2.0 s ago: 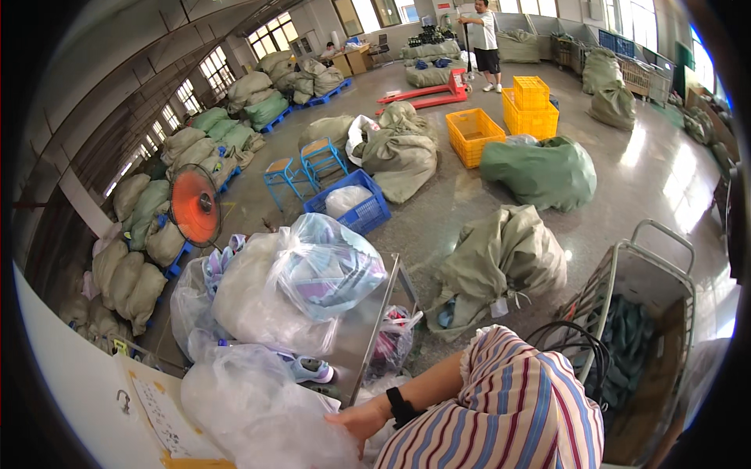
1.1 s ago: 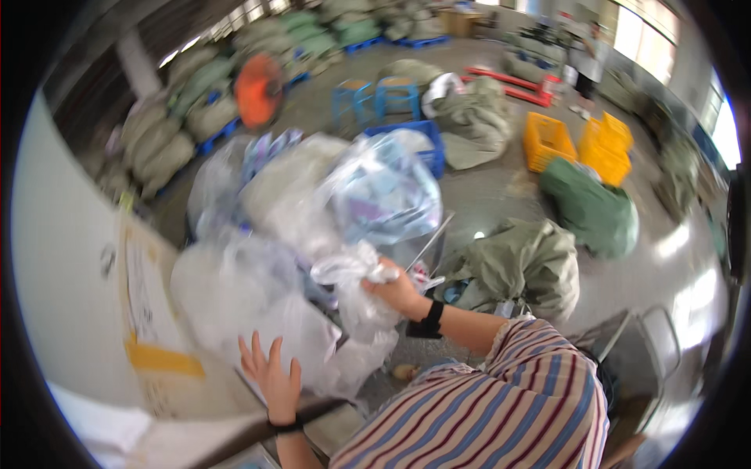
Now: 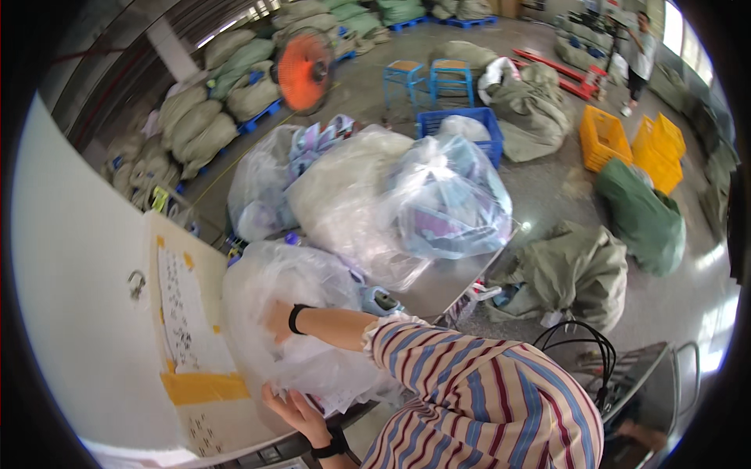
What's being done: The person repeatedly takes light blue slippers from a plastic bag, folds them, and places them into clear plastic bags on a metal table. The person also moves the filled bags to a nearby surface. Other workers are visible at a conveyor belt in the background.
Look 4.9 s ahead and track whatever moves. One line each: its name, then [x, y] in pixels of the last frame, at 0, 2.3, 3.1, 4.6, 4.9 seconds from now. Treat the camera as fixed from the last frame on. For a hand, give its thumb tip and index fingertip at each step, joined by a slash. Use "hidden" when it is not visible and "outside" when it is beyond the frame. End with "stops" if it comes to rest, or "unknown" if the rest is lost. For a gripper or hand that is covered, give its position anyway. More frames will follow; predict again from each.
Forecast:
clear plastic bag of light blue shoe uppers: [448, 199] [468, 253] [457, 361] [471, 370] [472, 360]
left hand: [290, 388]/[270, 378] outside [436, 411]/[422, 395] [469, 409]/[456, 417] [460, 407]/[453, 415]
right hand: [281, 340]/[256, 318] [507, 205]/[502, 205] [458, 441]/[456, 438] [471, 415]/[475, 399] [479, 400]/[484, 390]

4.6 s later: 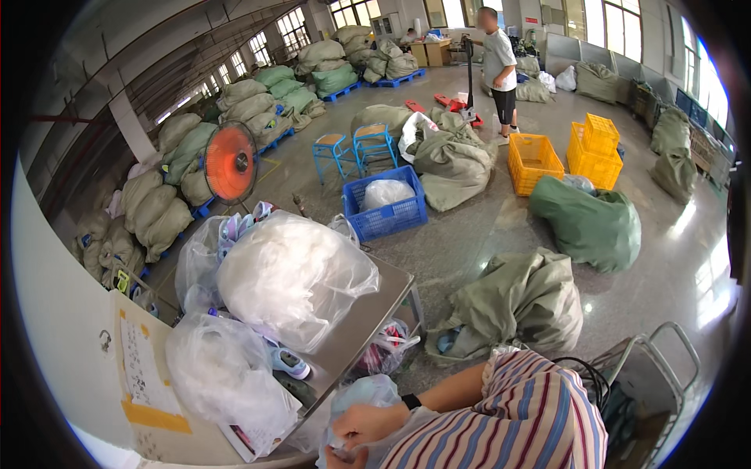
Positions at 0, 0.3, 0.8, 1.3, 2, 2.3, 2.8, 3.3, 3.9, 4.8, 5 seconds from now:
clear plastic bag of light blue shoe uppers: [364, 413] [364, 403] [374, 396] [394, 375] [371, 380] [384, 388] [425, 273] [535, 299] [483, 374] outside outside
left hand: [355, 445]/[350, 453] [346, 442]/[348, 451] [349, 432]/[346, 428] [330, 392]/[331, 381] [298, 347]/[298, 347] [366, 340]/[353, 331] [400, 311]/[395, 265] [509, 287]/[501, 213] [495, 289]/[478, 283] outside outside
right hand: [350, 448]/[351, 435] [352, 435]/[356, 426] [366, 428]/[361, 420] [361, 386]/[361, 373] [377, 345]/[383, 341] [377, 339]/[379, 334] [455, 205]/[462, 201] [576, 220]/[587, 212] [490, 308]/[484, 290] outside outside

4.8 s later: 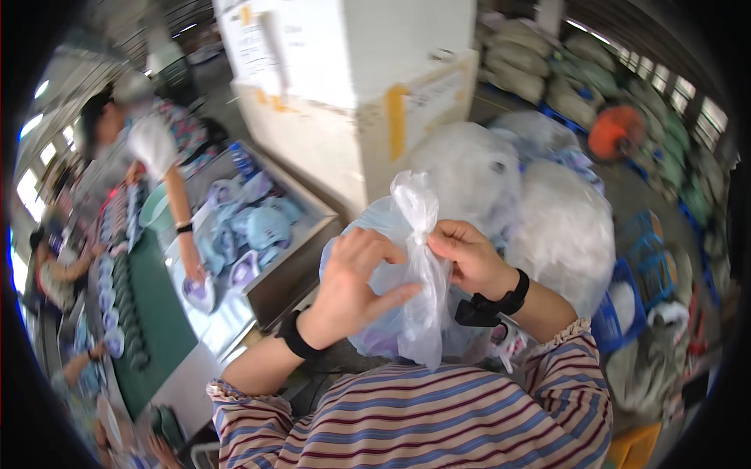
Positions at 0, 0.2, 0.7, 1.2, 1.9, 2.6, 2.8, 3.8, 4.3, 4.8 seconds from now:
clear plastic bag of light blue shoe uppers: [405, 281] [282, 306] [159, 305] [163, 328] [158, 309] [170, 254] [183, 223] [229, 265] stops
left hand: [409, 286]/[392, 261] [317, 290]/[303, 268] [90, 302]/[80, 283] [141, 332]/[146, 331] [132, 311]/[128, 313] [107, 271]/[108, 270] [134, 269]/[132, 254] [172, 269]/[164, 270] [147, 243]/[145, 255] [190, 260]/[181, 264]
right hand: [428, 238]/[424, 260] [320, 252]/[330, 277] [87, 271]/[104, 264] [165, 318]/[167, 314] [155, 328]/[138, 311] [172, 263]/[175, 263] [177, 250]/[176, 246] [206, 238]/[210, 237] [207, 249]/[209, 247] [193, 234]/[189, 224]

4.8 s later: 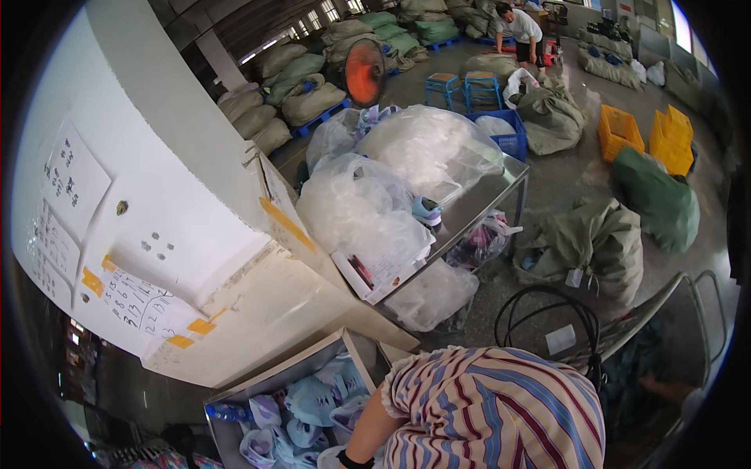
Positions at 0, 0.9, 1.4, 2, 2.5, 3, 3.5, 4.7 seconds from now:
clear plastic bag of light blue shoe uppers: [360, 454] [350, 457] outside outside outside outside stops
stack of light blue shoe uppers: hidden hidden hidden hidden outside [363, 466] [340, 442] [320, 395]
right hand: outside outside outside [343, 443]/[317, 443] [317, 456]/[299, 457] outside [332, 416]/[316, 430] [344, 379]/[320, 371]

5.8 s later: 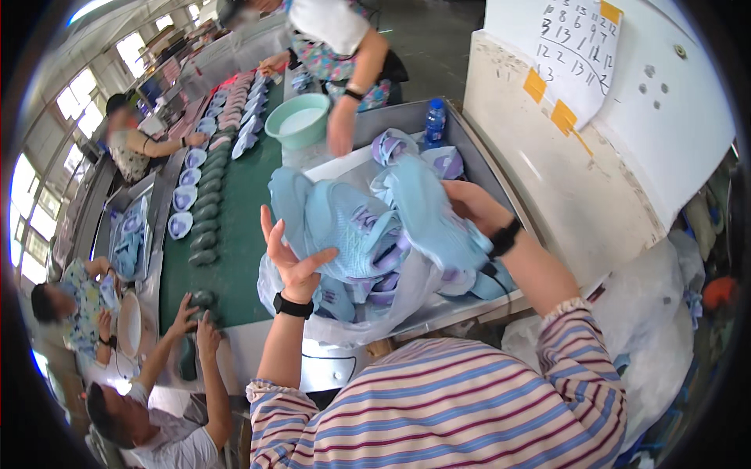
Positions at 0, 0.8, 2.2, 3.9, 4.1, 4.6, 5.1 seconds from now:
clear plastic bag of light blue shoe uppers: [352, 287] [352, 287] [352, 287] [347, 282] [326, 300] [333, 289] [345, 295]
stack of light blue shoe uppers: [334, 225] [286, 256] [251, 249] hidden hidden hidden hidden
light blue and purple shoe uppers: [434, 220] [388, 194] [341, 289] hidden hidden hidden hidden
stack of light blue shoe uppers: hidden hidden hidden hidden hidden [338, 296] [359, 299]
left hand: [337, 250]/[333, 253] [302, 288]/[269, 269] [250, 272]/[245, 256] [338, 365]/[328, 352] [285, 338]/[254, 325] [279, 325]/[273, 322] [350, 347]/[342, 317]
right hand: [445, 188]/[420, 197] [403, 181]/[387, 190] [374, 286]/[376, 272] [399, 334]/[383, 337] [338, 315]/[323, 309] [362, 313]/[353, 323] [418, 318]/[411, 315]

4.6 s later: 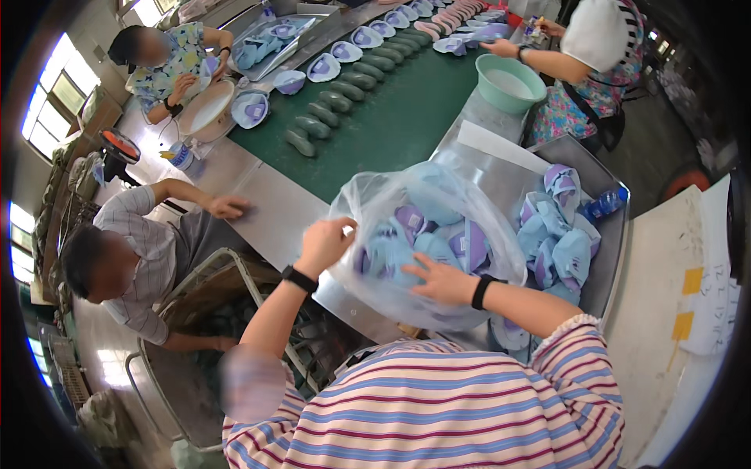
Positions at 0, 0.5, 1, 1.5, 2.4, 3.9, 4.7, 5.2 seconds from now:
clear plastic bag of light blue shoe uppers: [425, 246] [423, 255] [437, 256] stops
stack of light blue shoe uppers: [425, 258] [438, 276] [388, 244] [440, 225] [443, 179] hidden hidden hidden
light blue and purple shoe uppers: hidden hidden hidden [526, 272] [466, 288] hidden hidden hidden
stack of light blue shoe uppers: hidden hidden hidden hidden hidden [427, 271] [344, 256] [321, 304]
left hand: [356, 239]/[352, 230] [392, 307]/[412, 277] [377, 244]/[364, 224] [407, 249]/[422, 216] [410, 186]/[427, 189] [424, 276]/[411, 245] [321, 267]/[321, 256] [303, 323]/[294, 302]
right hand: [430, 290]/[415, 291] [463, 334]/[460, 325] [448, 256]/[447, 220] [541, 271]/[506, 254] [489, 312]/[500, 312] [561, 220]/[568, 203] [450, 247]/[449, 245] [475, 193]/[459, 179]

